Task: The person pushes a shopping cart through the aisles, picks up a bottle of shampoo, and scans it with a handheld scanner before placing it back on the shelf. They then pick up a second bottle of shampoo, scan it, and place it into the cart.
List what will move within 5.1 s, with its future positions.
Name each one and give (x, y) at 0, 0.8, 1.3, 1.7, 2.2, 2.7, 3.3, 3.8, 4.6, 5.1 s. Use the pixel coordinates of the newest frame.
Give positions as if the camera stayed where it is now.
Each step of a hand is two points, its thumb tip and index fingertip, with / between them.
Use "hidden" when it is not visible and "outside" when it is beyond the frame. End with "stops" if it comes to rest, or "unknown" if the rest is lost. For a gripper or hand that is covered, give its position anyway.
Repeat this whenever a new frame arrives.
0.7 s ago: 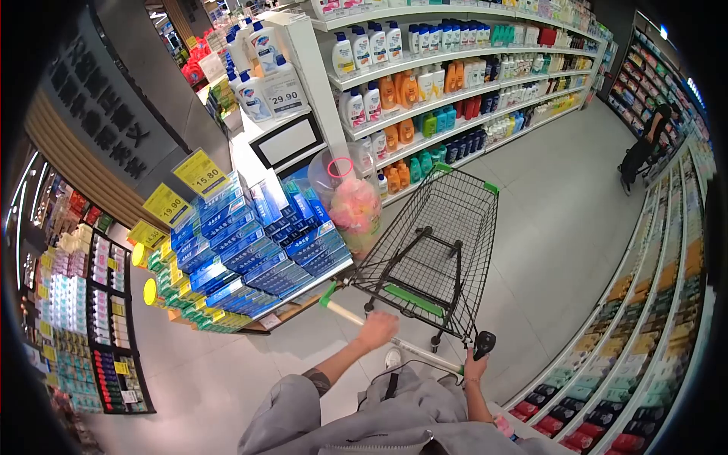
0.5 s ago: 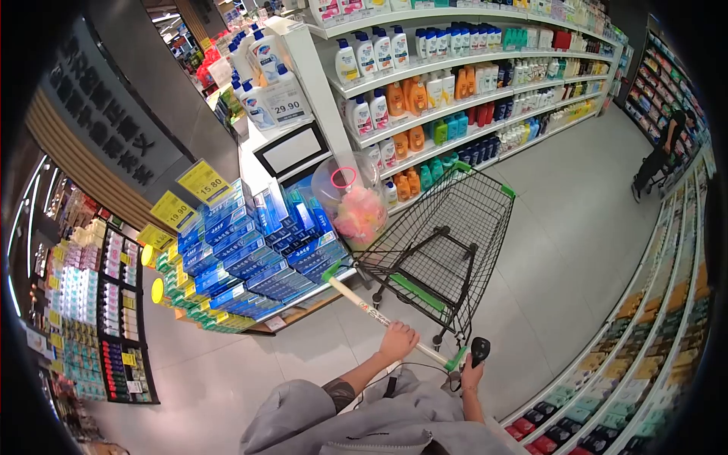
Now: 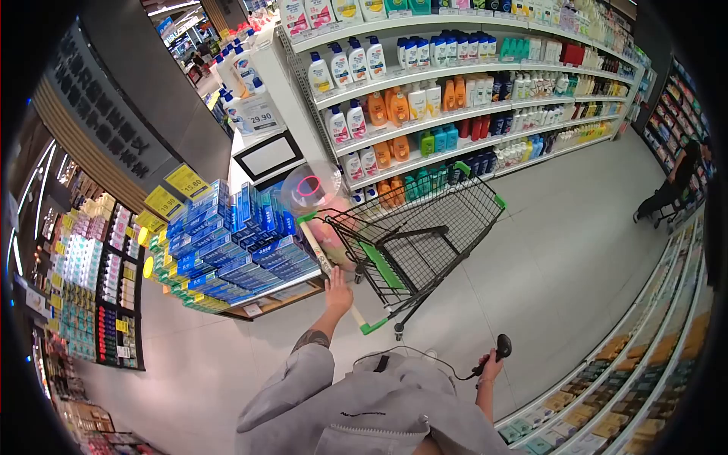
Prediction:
black wire shopping cart with green trim: (407, 241) (434, 224) (438, 215) (458, 203) (464, 199) (465, 187) (460, 184) (456, 177) (451, 169) (448, 154)
black handheld barcode scanner: (502, 347) (505, 298) (492, 263) (508, 236) (513, 218) (506, 205) (505, 201) (513, 197) (500, 188) (494, 186)
left hand: (349, 288)/(345, 275) (370, 284)/(350, 278) (381, 277)/(363, 269) (390, 256)/(373, 249) (401, 246)/(387, 249) (406, 226)/(393, 228) (393, 216)/(378, 218) (387, 208)/(374, 210) (385, 203)/(373, 205) (388, 193)/(374, 187)
right hand: (494, 347)/(492, 352) (499, 308)/(503, 308) (490, 271)/(491, 270) (503, 240)/(502, 244) (506, 222)/(505, 228) (503, 211)/(504, 214) (504, 207)/(507, 209) (508, 201)/(510, 204) (496, 192)/(498, 195) (493, 193)/(495, 194)

